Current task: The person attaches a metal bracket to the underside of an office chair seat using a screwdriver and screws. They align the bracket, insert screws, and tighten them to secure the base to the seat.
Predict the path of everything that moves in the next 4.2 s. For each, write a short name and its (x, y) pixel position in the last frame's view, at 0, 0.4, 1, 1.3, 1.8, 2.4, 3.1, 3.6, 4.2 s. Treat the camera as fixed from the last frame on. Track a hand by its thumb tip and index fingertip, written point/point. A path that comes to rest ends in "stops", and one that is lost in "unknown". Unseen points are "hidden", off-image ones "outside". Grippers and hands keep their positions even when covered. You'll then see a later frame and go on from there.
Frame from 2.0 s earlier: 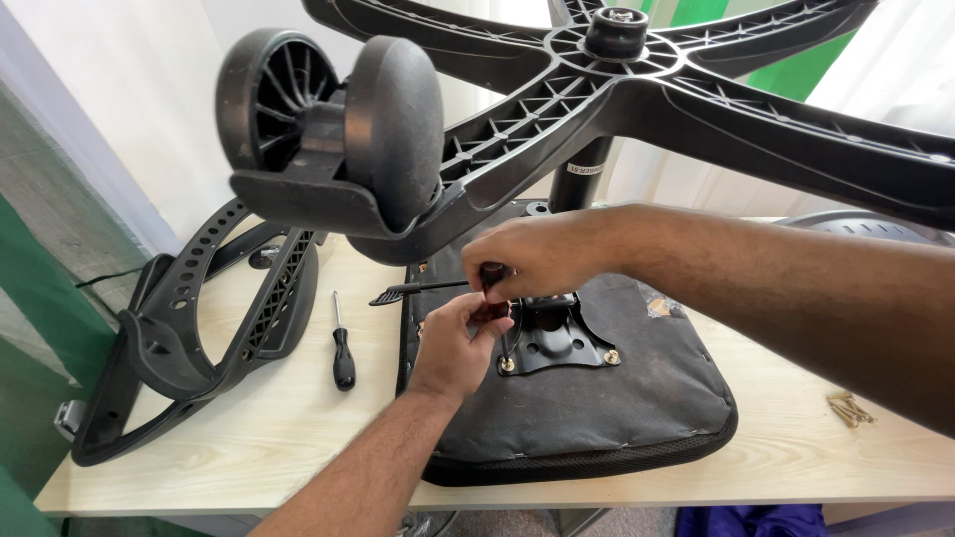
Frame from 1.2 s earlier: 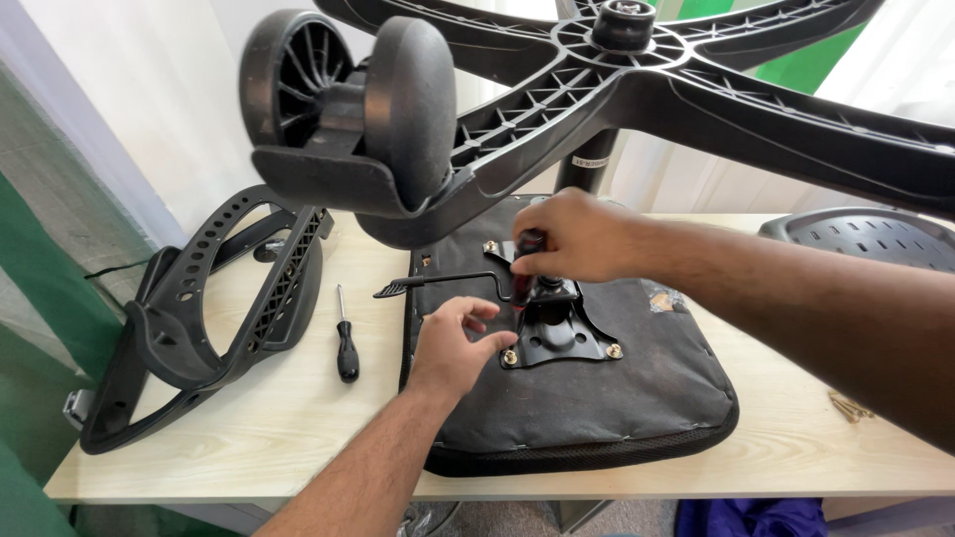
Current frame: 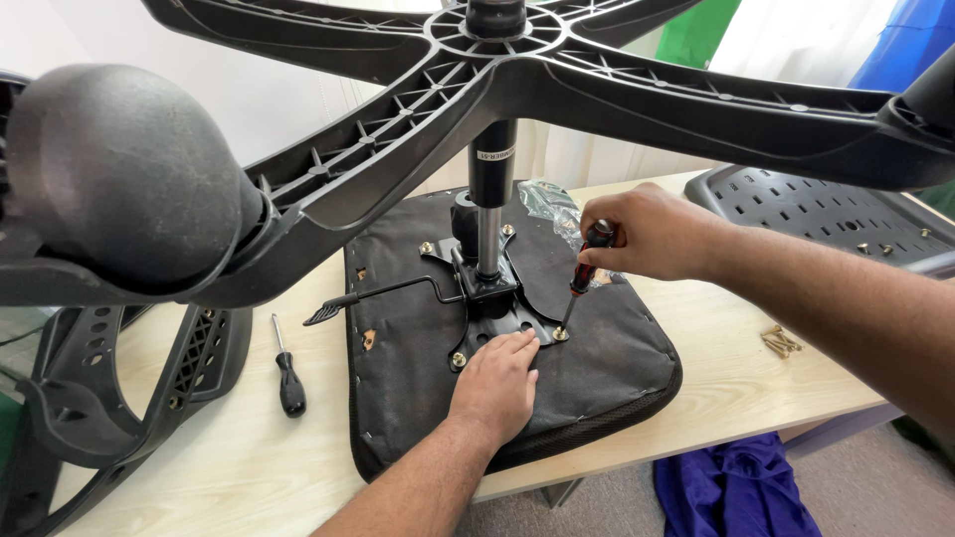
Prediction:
red and black screwdriver: (585, 273) (591, 277) (585, 282) (582, 275) (578, 279) (538, 319) (444, 391) (472, 388) (436, 385)
left hand: (535, 372)/(533, 340) (532, 373)/(532, 336) (532, 374)/(533, 338) (533, 375)/(534, 339) (535, 377)/(536, 340) (481, 369)/(475, 358) (429, 379)/(428, 369) (490, 402)/(494, 378) (442, 387)/(441, 368)
right hand: (585, 261)/(599, 247) (576, 265)/(626, 264) (570, 274)/(628, 271) (580, 265)/(595, 246) (563, 268)/(610, 260) (559, 288)/(568, 308) (487, 401)/(488, 392) (497, 422)/(485, 390) (486, 404)/(473, 373)

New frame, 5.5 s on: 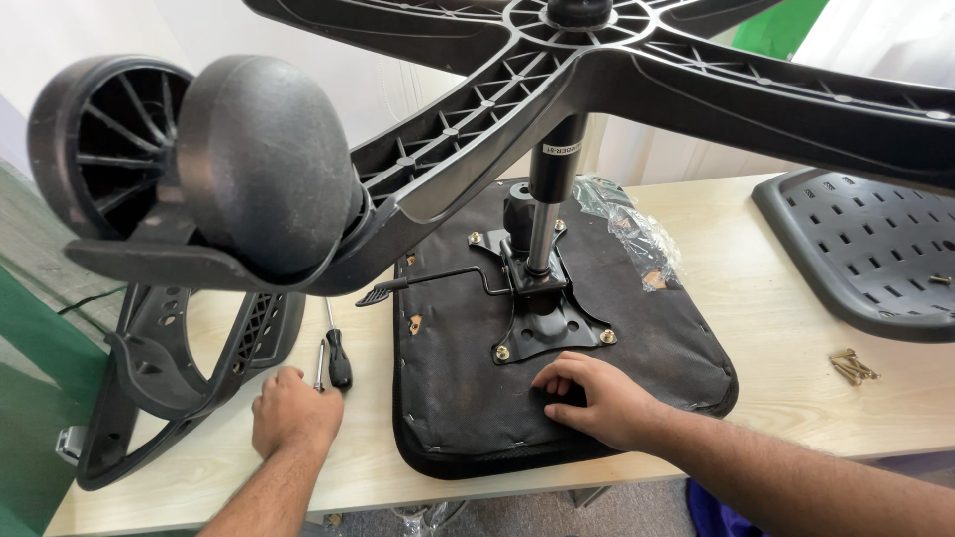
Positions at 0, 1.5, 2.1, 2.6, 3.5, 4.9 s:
red and black screwdriver: (318, 380) (304, 421) stops
black-handled screwdriver: (337, 354) (382, 392) (500, 349) (519, 258) (494, 271) (480, 270)
left hand: (330, 397)/(294, 380) (373, 417)/(373, 407) (482, 326)/(498, 365) (509, 368)/(492, 338) (504, 357)/(498, 356) (514, 293)/(491, 294)
right hand: (550, 414)/(538, 391) (519, 386)/(500, 349) (507, 364)/(501, 335) (509, 278)/(505, 216) (484, 292)/(470, 237) (453, 278)/(473, 235)

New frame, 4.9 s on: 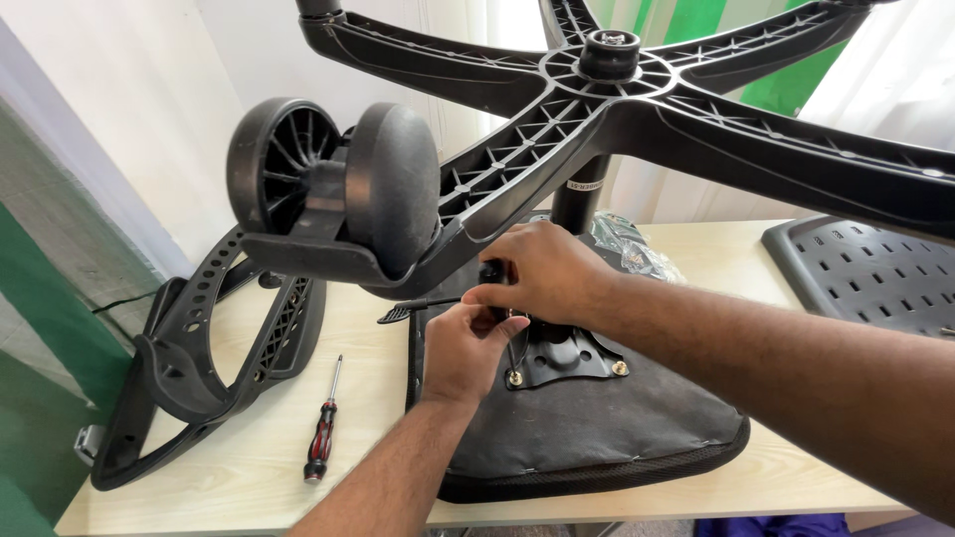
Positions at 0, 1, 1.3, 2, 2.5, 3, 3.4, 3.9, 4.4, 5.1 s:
left hand: (527, 320)/(505, 321) (520, 331)/(506, 326) (517, 330)/(507, 326) (518, 322)/(501, 326) (509, 323)/(503, 319) (512, 323)/(491, 322) (509, 327)/(494, 324) (517, 334)/(500, 325) (519, 329)/(513, 322) (531, 321)/(513, 314)
right hand: (472, 303)/(492, 264) (486, 297)/(477, 265) (476, 296)/(478, 265) (468, 288)/(472, 275) (478, 282)/(468, 271) (476, 285)/(480, 258) (476, 272)/(475, 268) (474, 281)/(472, 262) (493, 270)/(474, 253) (505, 285)/(503, 259)

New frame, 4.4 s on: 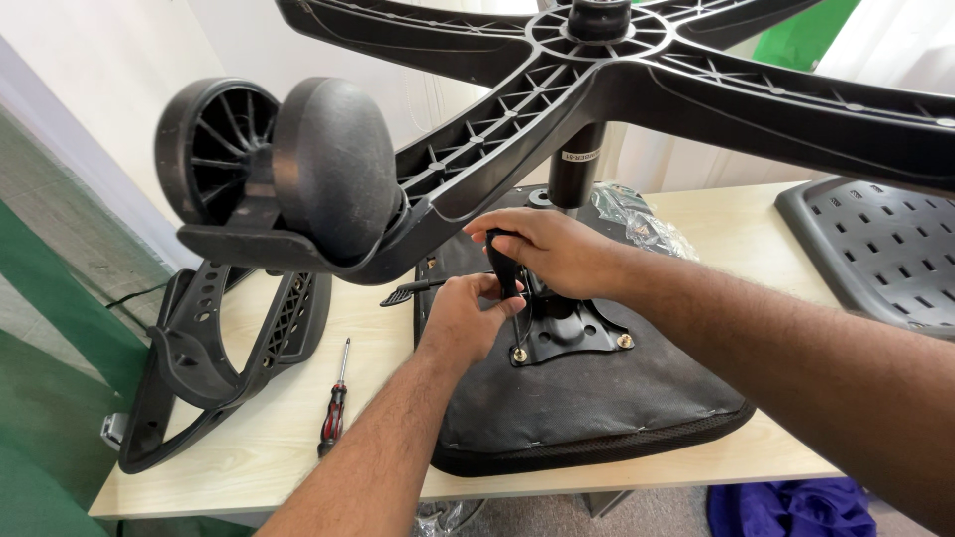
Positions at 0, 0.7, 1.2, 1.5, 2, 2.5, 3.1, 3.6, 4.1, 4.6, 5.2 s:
left hand: (522, 303)/(517, 297) (534, 296)/(516, 288) (518, 311)/(517, 302) (524, 303)/(508, 294) (526, 304)/(506, 295) (524, 302)/(506, 297) (518, 308)/(504, 303) (521, 310)/(498, 306) (513, 307)/(505, 300) (520, 309)/(497, 310) (508, 313)/(501, 300)
right hand: (492, 244)/(473, 228) (505, 259)/(503, 233) (508, 256)/(487, 244) (492, 266)/(482, 247) (490, 268)/(478, 247) (490, 263)/(478, 245) (490, 269)/(472, 253) (484, 282)/(484, 249) (494, 269)/(478, 261) (487, 284)/(479, 249) (487, 279)/(464, 254)

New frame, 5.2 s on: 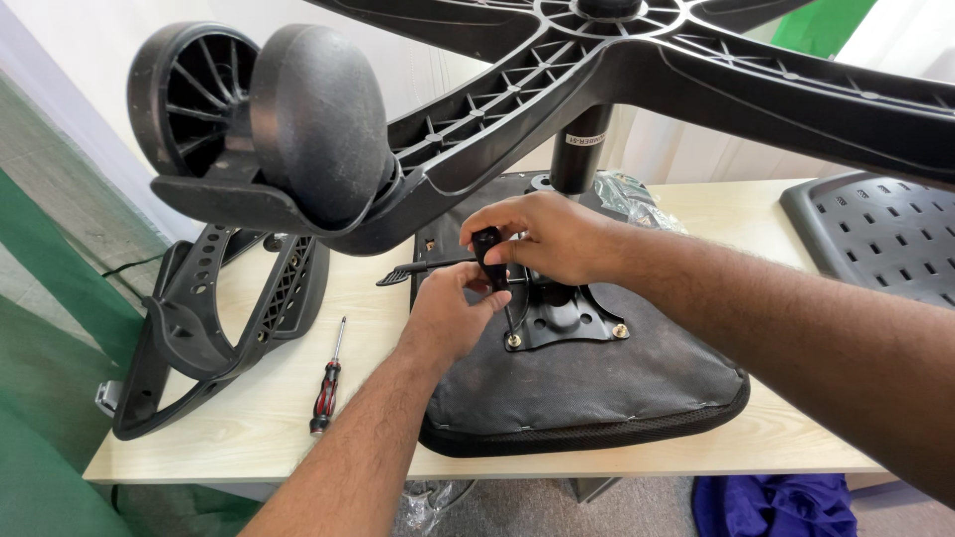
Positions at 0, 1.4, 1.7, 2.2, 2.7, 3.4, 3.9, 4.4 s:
left hand: (507, 299)/(500, 286) (513, 296)/(497, 288) (510, 295)/(498, 277) (516, 295)/(497, 286) (518, 300)/(489, 286) (516, 297)/(493, 275) (513, 294)/(498, 283) (454, 352)/(431, 315)
right hand: (487, 263)/(464, 237) (488, 264)/(466, 236) (490, 267)/(476, 237) (487, 264)/(468, 233) (486, 270)/(495, 237) (495, 261)/(482, 233) (496, 248)/(470, 228) (498, 256)/(487, 236)

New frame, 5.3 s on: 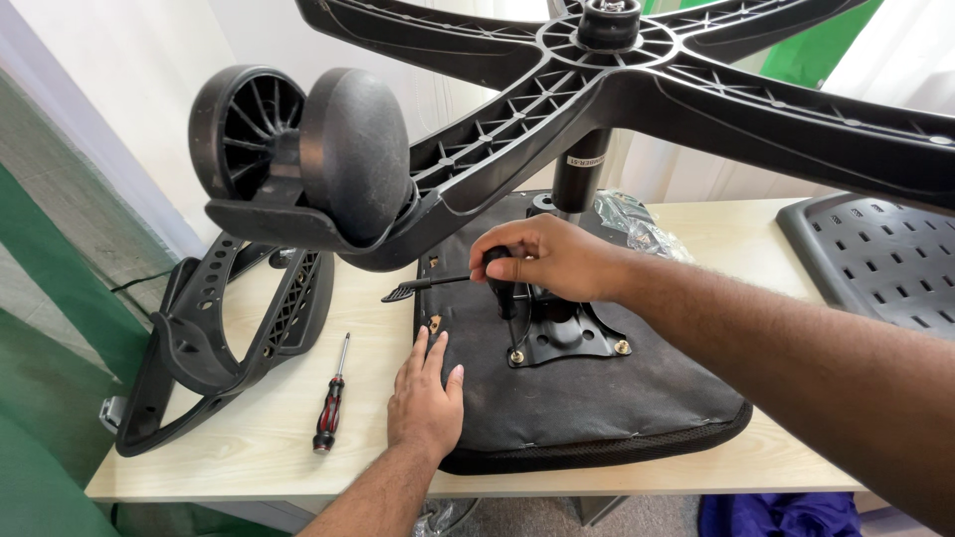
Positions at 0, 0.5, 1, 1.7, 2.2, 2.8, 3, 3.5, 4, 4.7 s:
right hand: (486, 271)/(470, 265) (502, 253)/(476, 239) (494, 276)/(486, 246) (496, 278)/(481, 254) (494, 277)/(497, 261) (500, 261)/(482, 252) (498, 254)/(470, 245) (493, 261)/(472, 250) (510, 261)/(485, 247) (504, 260)/(483, 248)

